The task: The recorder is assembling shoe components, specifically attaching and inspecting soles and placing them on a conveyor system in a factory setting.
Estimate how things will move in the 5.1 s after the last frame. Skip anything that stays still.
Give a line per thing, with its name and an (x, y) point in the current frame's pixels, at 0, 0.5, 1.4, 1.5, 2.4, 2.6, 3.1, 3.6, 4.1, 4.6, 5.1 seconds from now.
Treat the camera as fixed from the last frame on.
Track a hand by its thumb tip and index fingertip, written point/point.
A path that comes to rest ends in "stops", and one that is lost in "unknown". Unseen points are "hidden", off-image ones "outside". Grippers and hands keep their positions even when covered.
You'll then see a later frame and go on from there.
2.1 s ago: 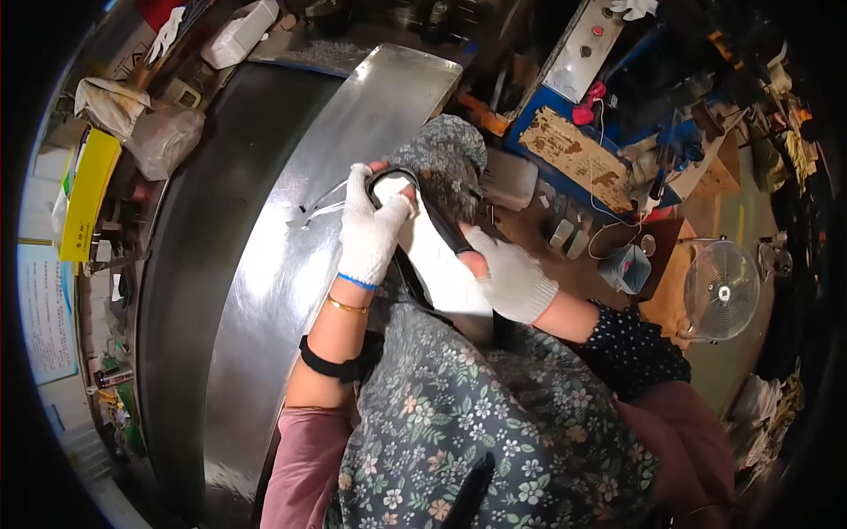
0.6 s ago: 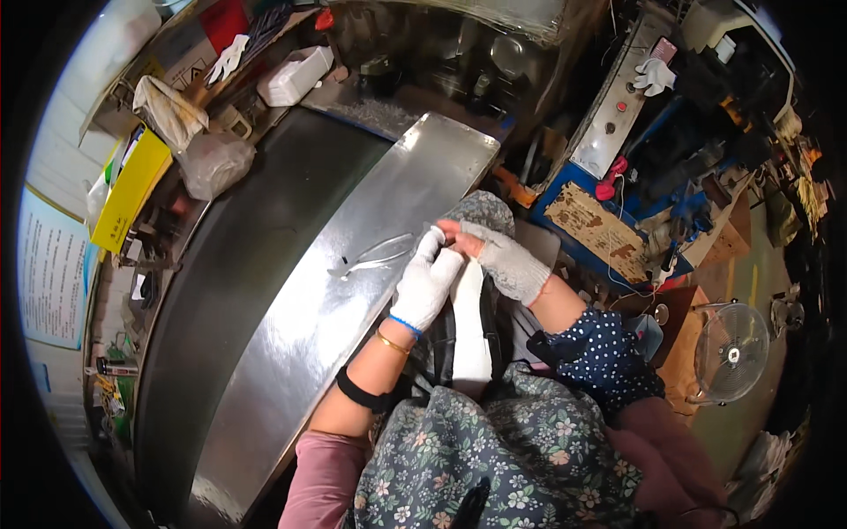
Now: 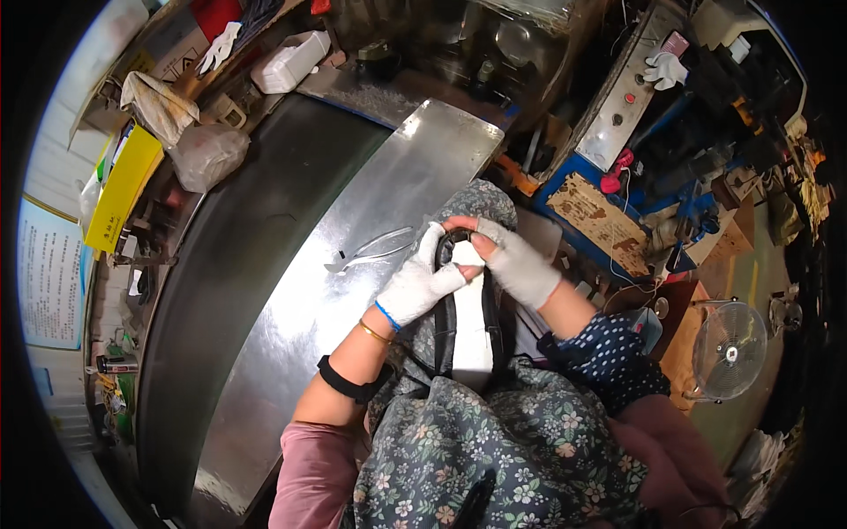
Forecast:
black shoe with white insole: (468, 307) (563, 320) (403, 66) stops
left hand: (473, 271)/(440, 220) (544, 397)/(575, 314) (402, 262)/(384, 245) (402, 263)/(385, 244) (348, 330)/(329, 313) (350, 322)/(334, 308) stops
right hand: (472, 244)/(451, 226) (590, 272)/(533, 264) (366, 139)/(366, 129) (370, 210)/(365, 202) (435, 278)/(430, 274) stops

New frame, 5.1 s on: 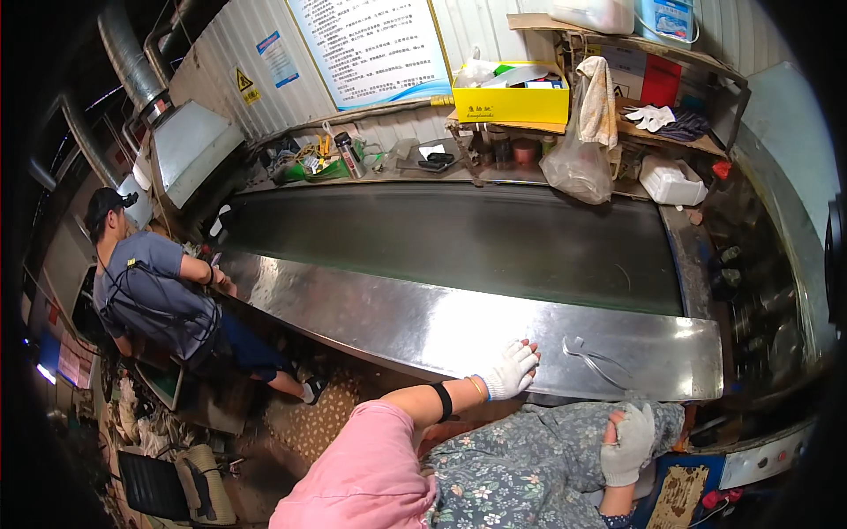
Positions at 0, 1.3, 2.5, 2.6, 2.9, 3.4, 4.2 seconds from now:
black shoe with white insole: hidden hidden (427, 231) (416, 229) (463, 250) (630, 476) (616, 487)
left hand: (531, 373)/(536, 355) (531, 374)/(536, 356) (432, 246)/(419, 235) (398, 252)/(378, 245) (448, 268)/(452, 272) (601, 423)/(624, 434) (630, 474)/(662, 426)
right hand: (613, 426)/(614, 420) (614, 427)/(615, 421) (611, 410)/(613, 404) (607, 401)/(610, 398) (612, 410)/(613, 403) (665, 476)/(690, 447) (649, 454)/(655, 449)

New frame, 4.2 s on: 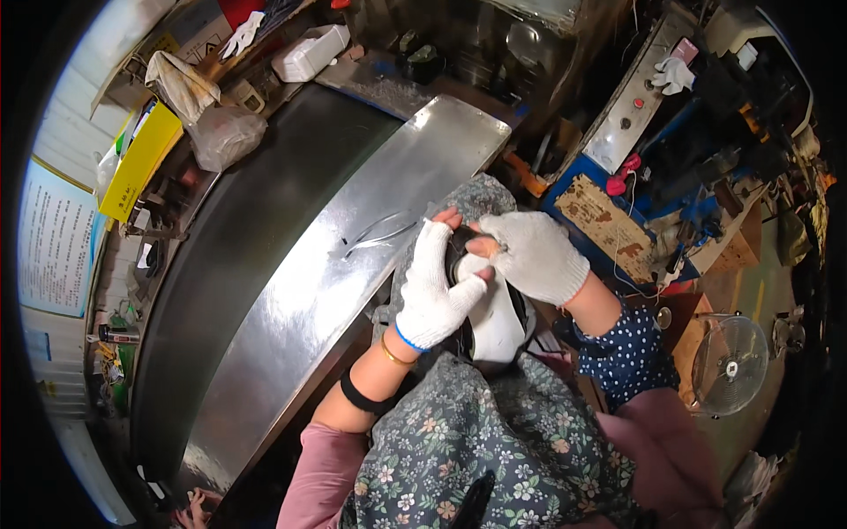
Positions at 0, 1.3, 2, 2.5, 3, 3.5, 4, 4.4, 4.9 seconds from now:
black shoe with white insole: (490, 302) (456, 300) (444, 277) (452, 294) (468, 310) (462, 308) (533, 332) (501, 258) (431, 62)
left hand: (486, 280)/(457, 220) (446, 246)/(439, 214) (438, 271)/(420, 248) (401, 212)/(439, 208) (450, 240)/(456, 223) (465, 257)/(444, 219) (507, 336)/(527, 288) (399, 249)/(383, 228) (400, 253)/(384, 233)
right hand: (473, 252)/(479, 239) (498, 284)/(494, 284) (460, 285)/(484, 239) (473, 313)/(490, 260) (464, 227)/(443, 230) (466, 238)/(449, 221) (588, 291)/(547, 295) (582, 253)/(553, 250) (393, 204)/(388, 192)

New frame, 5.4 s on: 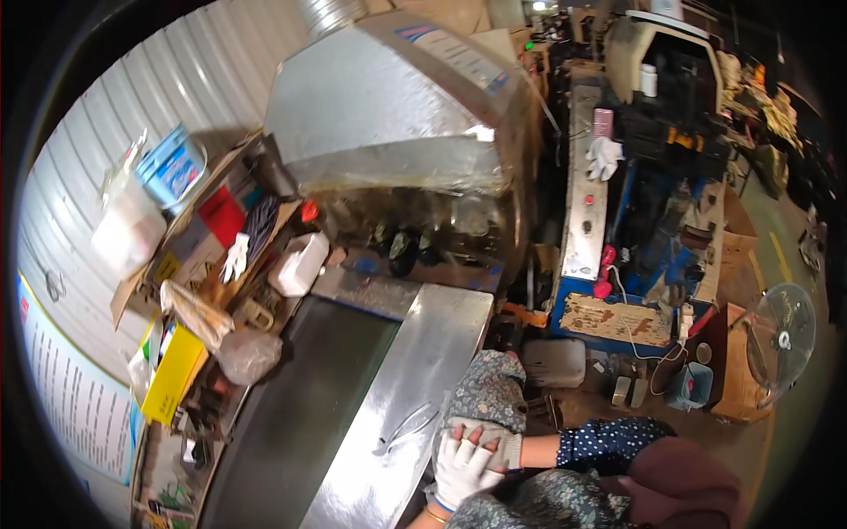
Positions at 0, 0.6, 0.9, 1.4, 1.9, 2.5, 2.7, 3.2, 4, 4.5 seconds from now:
right hand: (458, 445)/(444, 443) (455, 423)/(451, 430) (475, 423)/(462, 419) (470, 422)/(448, 418) (473, 414)/(449, 413) (465, 423)/(450, 420) (458, 433)/(454, 430) (464, 419)/(466, 424) (469, 403)/(461, 419) (469, 403)/(461, 419)

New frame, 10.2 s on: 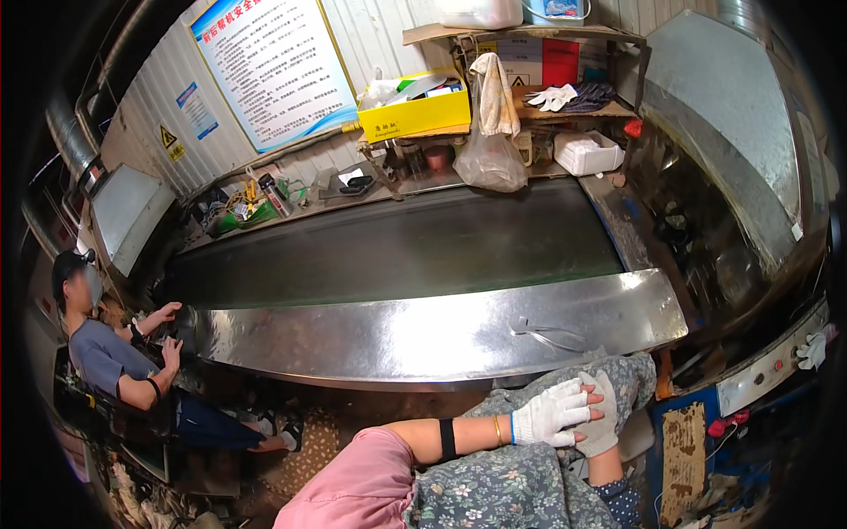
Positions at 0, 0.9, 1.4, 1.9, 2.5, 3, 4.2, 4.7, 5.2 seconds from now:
left hand: (578, 437)/(599, 414) (580, 434)/(601, 411) (580, 437)/(599, 414) (565, 448)/(604, 408) (662, 475)/(671, 469) (667, 373)/(670, 386) (664, 391)/(664, 400) stops
right hand: (604, 379)/(585, 374) (603, 381)/(582, 376) (606, 379)/(584, 376) (554, 411)/(564, 384) (707, 501)/(724, 502) (706, 498)/(697, 499) (698, 505)/(695, 509) (708, 498)/(699, 504) (709, 496)/(699, 506)

